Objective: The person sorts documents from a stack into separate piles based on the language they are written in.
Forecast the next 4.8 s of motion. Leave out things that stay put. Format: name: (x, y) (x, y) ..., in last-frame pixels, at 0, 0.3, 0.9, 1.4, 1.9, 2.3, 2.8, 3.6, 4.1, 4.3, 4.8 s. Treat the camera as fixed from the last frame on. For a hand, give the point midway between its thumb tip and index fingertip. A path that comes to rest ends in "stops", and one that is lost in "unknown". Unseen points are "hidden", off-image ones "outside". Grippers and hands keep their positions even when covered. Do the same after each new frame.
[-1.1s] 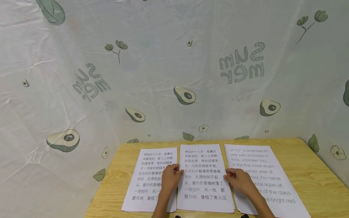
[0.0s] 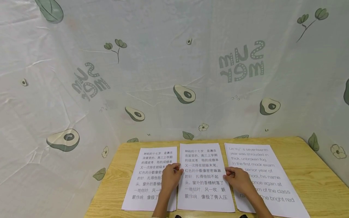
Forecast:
white sheet with Chinese text: (203, 175) (203, 176) (203, 175) (202, 174) (198, 175) (189, 174) (178, 174) (159, 177) (154, 177) stops
left hand: (185, 167) (185, 166) (184, 167) (183, 166) (178, 166) (170, 166) (160, 166) (142, 169) (137, 170) stops
right hand: (228, 173) (227, 172) (227, 170) (228, 168) (223, 169) (215, 168) (203, 169) (183, 171) (179, 173) (179, 173) (182, 172)

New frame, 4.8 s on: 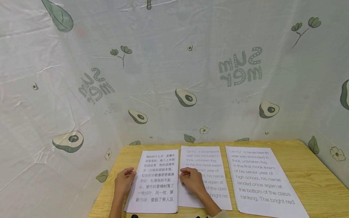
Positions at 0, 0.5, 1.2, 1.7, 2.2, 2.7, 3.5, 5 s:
white sheet with English text: (204, 176) (204, 176) (204, 176) (203, 176) (203, 176) (203, 175) (211, 171) (252, 177)
left hand: (137, 171) (157, 165) (184, 164) (185, 166) (186, 167) (186, 164) (192, 162) (226, 167)
right hand: (183, 174) (210, 169) (229, 170) (227, 171) (225, 169) (226, 168) (235, 164) (276, 171)

